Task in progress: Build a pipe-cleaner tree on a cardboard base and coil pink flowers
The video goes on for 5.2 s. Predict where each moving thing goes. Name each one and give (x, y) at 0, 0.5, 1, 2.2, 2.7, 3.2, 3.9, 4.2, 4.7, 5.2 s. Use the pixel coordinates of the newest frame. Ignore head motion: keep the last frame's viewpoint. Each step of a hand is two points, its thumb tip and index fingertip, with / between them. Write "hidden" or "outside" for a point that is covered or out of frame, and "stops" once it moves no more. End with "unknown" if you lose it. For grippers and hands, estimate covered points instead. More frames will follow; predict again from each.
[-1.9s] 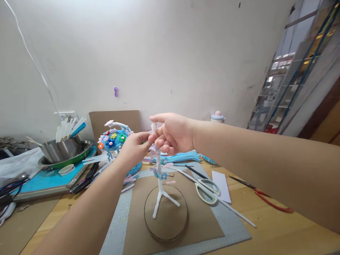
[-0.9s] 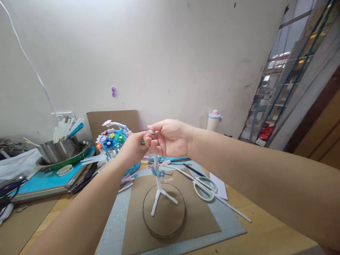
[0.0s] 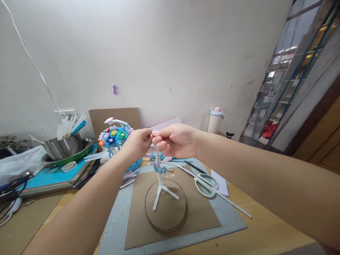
left hand: (153, 138)/(150, 144) (155, 138)/(156, 144) (129, 150)/(129, 142) (164, 204)/(162, 185) (165, 203)/(163, 187) (167, 210)/(163, 185) (163, 206)/(162, 185) (151, 198)/(158, 186) (158, 205)/(163, 190) (166, 215)/(165, 188)
right hand: (153, 137)/(155, 135) (154, 133)/(155, 134) (193, 135)/(197, 150) (168, 198)/(162, 185) (166, 197)/(161, 186) (166, 201)/(160, 185) (169, 198)/(161, 184) (177, 188)/(167, 187) (173, 193)/(163, 190) (173, 195)/(163, 191)

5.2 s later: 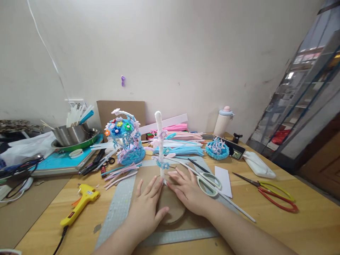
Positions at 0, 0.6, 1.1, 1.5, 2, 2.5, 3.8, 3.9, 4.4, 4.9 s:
left hand: (166, 208)/(167, 182) (162, 201)/(163, 180) (150, 194)/(161, 190) (151, 195)/(159, 198) (150, 207)/(160, 196) (151, 215)/(160, 200) (159, 202)/(160, 201) (162, 200)/(164, 191) (168, 210)/(167, 183) (171, 215)/(167, 182)
right hand: (174, 189)/(165, 184) (177, 185)/(167, 181) (185, 176)/(176, 181) (186, 176)/(177, 180) (181, 179)/(175, 175) (180, 181)/(174, 175) (178, 182)/(177, 192) (177, 183)/(173, 189) (175, 191)/(168, 193) (175, 191)/(169, 193)

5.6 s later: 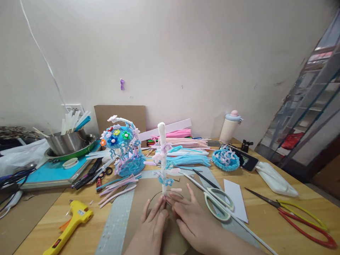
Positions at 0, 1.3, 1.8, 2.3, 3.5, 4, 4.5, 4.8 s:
left hand: outside/(173, 215) outside/(173, 213) outside/(173, 212) (175, 244)/(172, 210) (172, 236)/(169, 202) (171, 235)/(168, 201) (160, 224)/(160, 198) (154, 225)/(163, 217)
right hand: (182, 220)/(166, 205) (183, 228)/(166, 209) (182, 229)/(168, 211) (183, 227)/(170, 215) (177, 228)/(167, 202) (176, 230)/(167, 202) (183, 218)/(173, 199) (188, 212)/(177, 216)

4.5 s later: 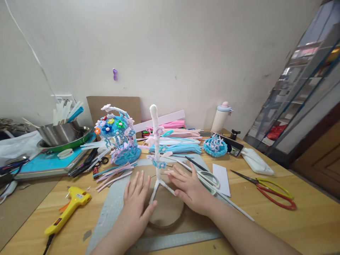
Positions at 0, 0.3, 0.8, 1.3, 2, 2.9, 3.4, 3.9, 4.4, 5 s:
white pipe-cleaner tree on round cardboard base: (158, 169) (158, 169) (158, 169) (158, 169) (158, 170) (147, 169) (149, 175) (151, 166) (156, 168) (156, 170)
left hand: (153, 200)/(154, 179) (148, 201)/(156, 194) (151, 201)/(155, 205) (145, 210)/(154, 204) (147, 210)/(153, 207) (150, 234)/(165, 205) (148, 200)/(152, 195) (151, 172)/(149, 169) (158, 172)/(157, 169) (158, 172)/(156, 168)
right hand: (174, 193)/(165, 178) (178, 187)/(168, 192) (177, 188)/(171, 197) (179, 190)/(174, 198) (179, 190)/(176, 198) (179, 185)/(175, 175) (180, 184)/(171, 175) (178, 186)/(172, 180) (174, 190)/(171, 175) (171, 193)/(167, 179)

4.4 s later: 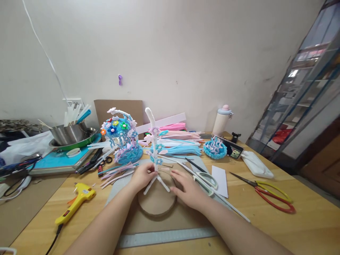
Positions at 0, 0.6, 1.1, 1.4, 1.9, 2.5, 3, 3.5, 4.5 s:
white pipe-cleaner tree on round cardboard base: (156, 167) (156, 169) (156, 170) (157, 167) (156, 166) (155, 161) stops
right hand: (172, 188)/(170, 174) (169, 191)/(166, 178) (169, 189)/(165, 177) (169, 192)/(166, 177) (165, 215)/(168, 171) (169, 198)/(169, 168) (181, 172)/(185, 180) (190, 162)/(193, 178) (173, 134)/(173, 131)

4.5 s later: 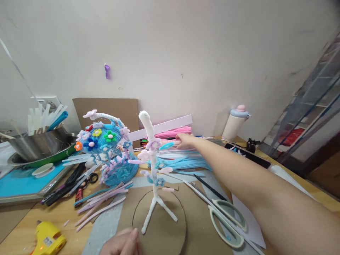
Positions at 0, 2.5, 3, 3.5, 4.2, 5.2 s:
bundle of pale pink pipe cleaners: (182, 142) (202, 117) (196, 156) (224, 222) (279, 236) (276, 232)
single pale lilac pipe cleaner: hidden (179, 108) (185, 141) (214, 198) (186, 152) hidden
right hand: (176, 141)/(176, 138) (191, 118)/(189, 106) (181, 135)/(178, 140) (214, 194)/(211, 189) (273, 220)/(262, 213) (266, 211)/(255, 207)

